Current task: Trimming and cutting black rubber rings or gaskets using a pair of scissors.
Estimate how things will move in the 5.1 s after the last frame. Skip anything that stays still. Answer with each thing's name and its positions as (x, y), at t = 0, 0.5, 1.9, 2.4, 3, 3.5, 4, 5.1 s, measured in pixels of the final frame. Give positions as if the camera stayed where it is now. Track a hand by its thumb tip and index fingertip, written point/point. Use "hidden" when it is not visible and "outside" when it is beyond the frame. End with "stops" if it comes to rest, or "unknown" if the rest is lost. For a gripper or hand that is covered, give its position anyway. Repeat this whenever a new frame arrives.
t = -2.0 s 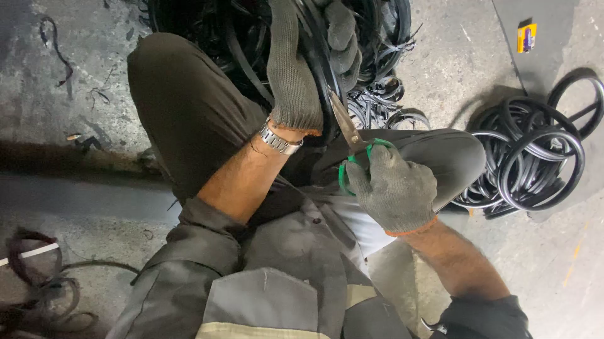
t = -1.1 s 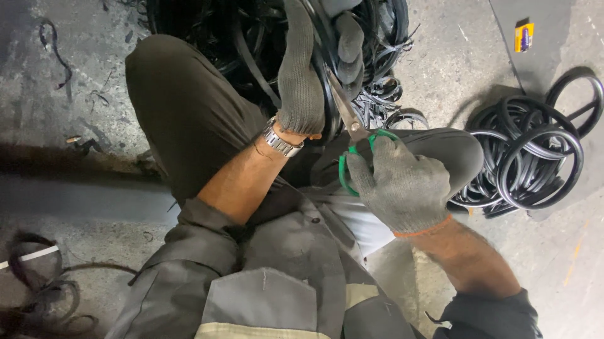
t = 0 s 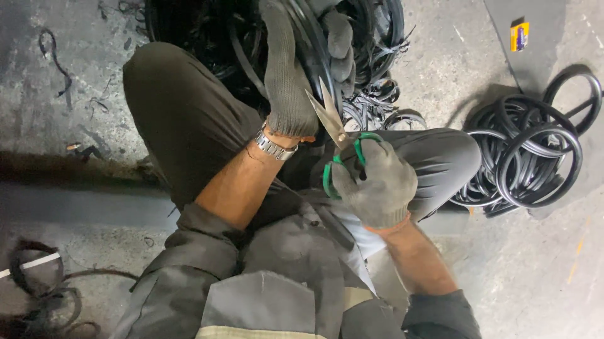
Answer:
green-handled scissors: (342, 141) (345, 133) (342, 150) (337, 146) (337, 142) (339, 145) (344, 144) (346, 154)
black rubber ring: (317, 61) (317, 58) (297, 65) (290, 62) (287, 61) (289, 60) (294, 63) (299, 66)
left hand: (272, 32)/(326, 12) (285, 46)/(311, 37) (231, 4)/(282, 31) (225, 11)/(269, 28) (218, 8)/(265, 27) (228, 10)/(262, 23) (230, 12)/(286, 13) (250, 6)/(309, 34)
right hand: (332, 164)/(359, 143) (335, 159)/(363, 151) (337, 172)/(355, 154) (331, 169)/(347, 149) (332, 163)/(355, 147) (334, 169)/(354, 154) (337, 167)/(359, 156) (340, 177)/(361, 169)

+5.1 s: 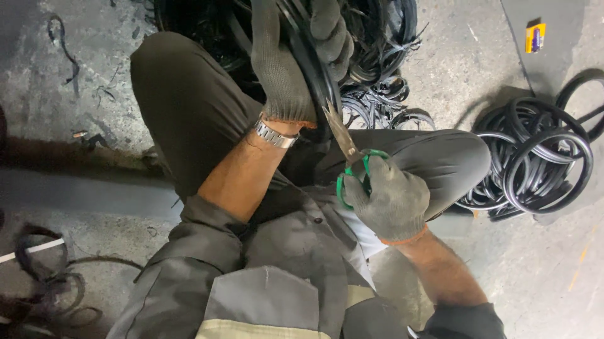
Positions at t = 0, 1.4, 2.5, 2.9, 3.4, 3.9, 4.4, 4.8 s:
green-handled scissors: (352, 154) (353, 143) (357, 138) (356, 128) (402, 131) (354, 133) (343, 154) (341, 154)
black rubber ring: (310, 64) (315, 57) (330, 53) (333, 51) (339, 59) (312, 69) (306, 60) (303, 63)
left hand: (262, 2)/(321, 32) (278, 17)/(327, 17) (297, 27)/(360, 62) (299, 37)/(372, 22) (303, 23)/(390, 21) outside/(305, 16) (234, 2)/(294, 6) outside/(283, 14)
right hand: (345, 177)/(367, 169) (347, 167)/(370, 163) (349, 161)/(373, 148) (347, 155)/(371, 142) (399, 135)/(389, 123) (333, 156)/(346, 138) (337, 178)/(357, 156) (335, 179)/(356, 157)

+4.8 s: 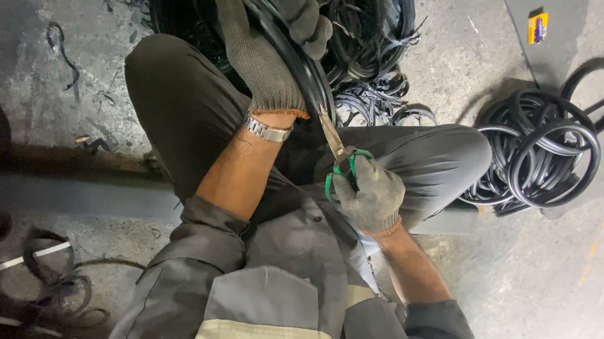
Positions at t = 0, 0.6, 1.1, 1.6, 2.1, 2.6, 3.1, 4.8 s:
green-handled scissors: (340, 153) (343, 144) (345, 138) (347, 126) (372, 72) (356, 125) (339, 149) (383, 111)
black rubber ring: (298, 61) (297, 59) (299, 59) (311, 60) (337, 57) (315, 68) (305, 57) (319, 56)
left hand: outside/(276, 13) (231, 1)/(283, 21) (243, 10)/outside (278, 26)/(329, 16) (309, 48)/(359, 51) outside/(319, 1) (241, 3)/outside (310, 29)/(310, 5)
right hand: (335, 177)/(355, 155) (336, 169)/(362, 152) (340, 165)/(365, 145) (345, 162)/(354, 150) (375, 100)/(389, 86) (329, 153)/(341, 139) (334, 170)/(352, 153) (374, 132)/(382, 119)

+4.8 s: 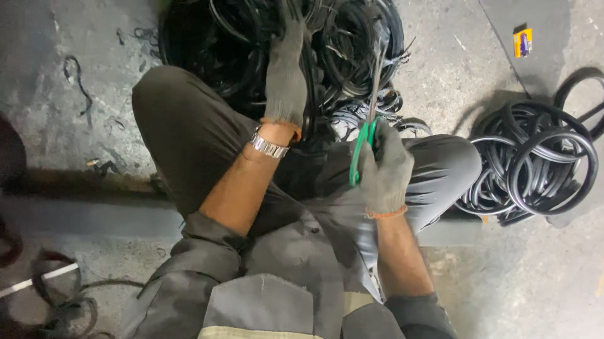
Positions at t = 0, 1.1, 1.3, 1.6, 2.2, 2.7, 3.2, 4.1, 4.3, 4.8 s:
green-handled scissors: (371, 118) (331, 149) (330, 150) (331, 146) (360, 107) (346, 142) (334, 146) (341, 108) (359, 84) (356, 92)
black rubber ring: (310, 71) (310, 72) (312, 74) (317, 72) (345, 67) (331, 72) (316, 72) (327, 65) (344, 62) (346, 62)
left hand: (298, 46)/(298, 25) (289, 34)/(304, 14) (300, 47)/(306, 25) (322, 58)/(314, 25) (342, 60)/(349, 31) (325, 43)/(330, 25) (308, 59)/(311, 43) (322, 44)/(325, 31) (335, 56)/(336, 35) (335, 57)/(346, 46)
right hand: (363, 139)/(371, 126) (323, 172)/(336, 157) (321, 173)/(334, 157) (324, 170)/(337, 157) (358, 127)/(357, 120) (349, 159)/(351, 149) (327, 171)/(341, 158) (337, 133)/(344, 126) (357, 109)/(361, 102) (333, 120)/(351, 103)

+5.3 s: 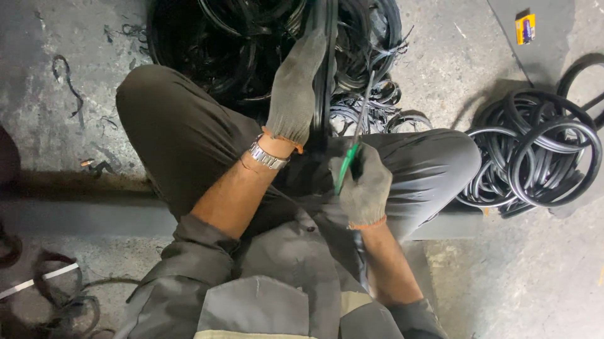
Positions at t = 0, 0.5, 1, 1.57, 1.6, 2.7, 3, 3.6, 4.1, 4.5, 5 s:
green-handled scissors: (356, 139) (329, 155) (329, 131) (373, 76) (371, 78) (341, 148) (329, 156) (331, 136) (377, 94) (343, 144) (331, 150)
black rubber ring: (326, 71) (313, 70) (317, 62) (343, 58) (342, 58) (307, 73) (304, 75) (316, 73) (349, 65) (322, 70) (313, 70)
left hand: (315, 43)/(325, 33) (300, 42)/(306, 27) (311, 58)/(316, 42) (330, 68)/(342, 56) (327, 65)/(339, 53) (288, 44)/(289, 15) (287, 46)/(297, 17) (308, 49)/(311, 24) (341, 73)/(346, 49) (317, 47)/(317, 30) (301, 43)/(302, 18)
right hand: (330, 160)/(347, 149) (327, 176)/(335, 163) (325, 157)/(332, 145) (353, 100)/(366, 83) (348, 105)/(363, 86) (343, 162)/(343, 151) (331, 174)/(336, 161) (329, 162)/(336, 148) (372, 119)/(375, 111) (346, 162)/(351, 150) (328, 173)/(337, 157)

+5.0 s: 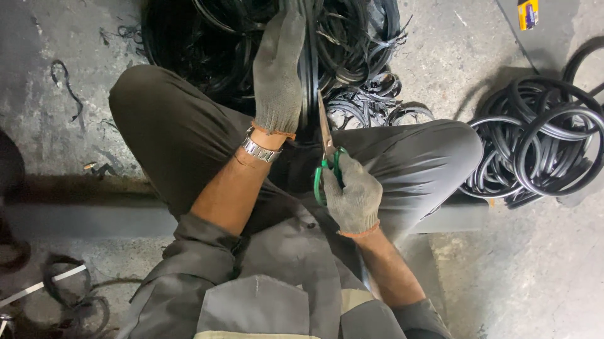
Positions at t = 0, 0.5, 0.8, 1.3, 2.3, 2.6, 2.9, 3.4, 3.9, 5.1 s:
green-handled scissors: (328, 146) (330, 130) (322, 124) (320, 117) (338, 131) (326, 149) (324, 139) (331, 115) (366, 75) (333, 146)
black rubber ring: (309, 64) (315, 61) (308, 60) (305, 58) (313, 59) (309, 61) (312, 61) (318, 57) (338, 52) (315, 62)
left hand: (295, 36)/(296, 11) (306, 38)/(306, 14) (298, 34)/(303, 12) (308, 47)/(300, 16) (302, 33)/(305, 14) (299, 35)/(301, 11) (301, 46)/(305, 28) (309, 37)/(309, 13) (328, 60)/(331, 45) (306, 41)/(313, 28)
right hand: (326, 169)/(335, 152) (328, 156)/(334, 144) (321, 150)/(328, 139) (317, 141)/(323, 132) (341, 151)/(345, 141) (323, 171)/(332, 159) (321, 163)/(331, 151) (326, 141)/(334, 135) (363, 99)/(368, 96) (333, 166)/(342, 152)

